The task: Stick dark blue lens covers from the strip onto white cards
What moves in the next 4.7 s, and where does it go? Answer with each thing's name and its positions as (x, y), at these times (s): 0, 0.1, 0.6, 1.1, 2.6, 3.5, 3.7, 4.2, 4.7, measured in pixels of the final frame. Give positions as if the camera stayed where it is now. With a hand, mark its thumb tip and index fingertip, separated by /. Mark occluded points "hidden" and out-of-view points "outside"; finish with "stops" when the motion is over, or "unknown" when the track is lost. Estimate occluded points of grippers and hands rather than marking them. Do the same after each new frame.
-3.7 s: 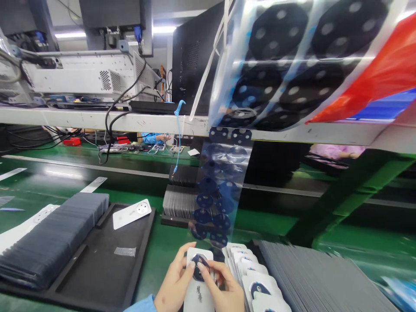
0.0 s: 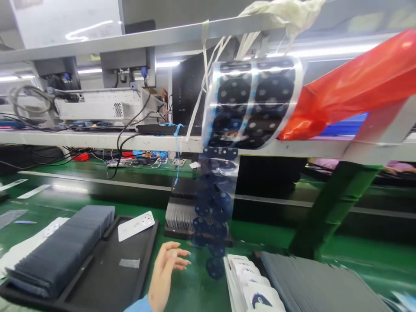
white phone back card: (136, 225) (136, 225) (138, 223) (147, 230) (191, 285) (188, 282) (189, 280) (187, 277) (191, 285)
dark blue round lens cover: hidden hidden hidden hidden hidden (212, 271) (216, 278) (209, 276) (208, 277)
left hand: (175, 249)/(178, 246) (169, 243)/(170, 241) (146, 228)/(141, 216) (159, 233)/(145, 219) (202, 291)/(198, 277) (198, 282)/(194, 270) (197, 292)/(194, 273) (197, 282)/(192, 265) unknown

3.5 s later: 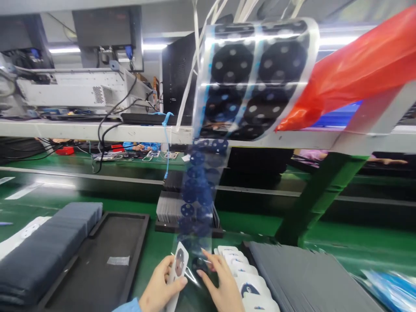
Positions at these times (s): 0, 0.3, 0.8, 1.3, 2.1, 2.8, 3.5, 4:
white phone back card: (177, 277) (178, 276) (176, 272) (180, 279) (188, 293) (192, 295) (192, 296) (193, 301)
dark blue round lens cover: (201, 263) (205, 270) (199, 269) (197, 271) (195, 275) (190, 279) stops
left hand: (187, 277)/(183, 263) (185, 288)/(184, 266) (186, 277)/(182, 259) unknown
right hand: (202, 268)/(201, 250) (201, 269)/(201, 254) (198, 268)/(197, 271) (203, 268)/(204, 269) (197, 270)/(205, 262) (191, 273)/(204, 270) stops

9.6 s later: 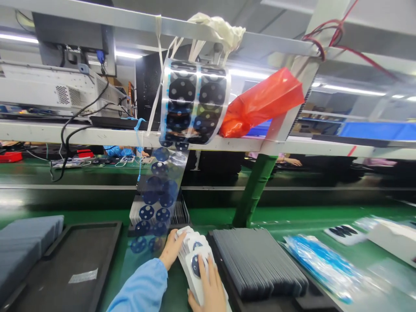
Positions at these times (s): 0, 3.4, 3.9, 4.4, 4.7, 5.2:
white phone back card: hidden (78, 235) (99, 232) (98, 233) (99, 232) (140, 278)
clear strip of lens covers: (157, 204) (157, 204) (157, 204) (157, 204) (166, 209) (164, 199)
left hand: (186, 231)/(183, 232) (81, 244)/(92, 245) (106, 243)/(106, 234) (102, 232)/(102, 223) (108, 218)/(104, 220) (146, 250)/(152, 254)

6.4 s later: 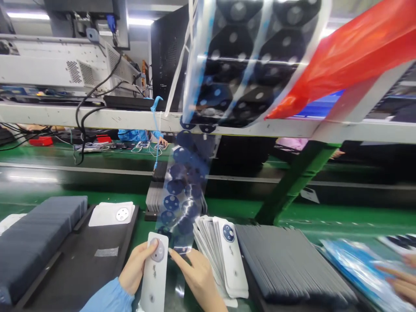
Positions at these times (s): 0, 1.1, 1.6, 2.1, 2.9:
white phone back card: (155, 272) (159, 273) (171, 281) stops
left hand: (159, 239)/(160, 251) (155, 245)/(161, 243) (163, 251)/(171, 244) stops
right hand: (181, 257)/(168, 249) (179, 256)/(181, 258) (173, 255)/(176, 256) stops

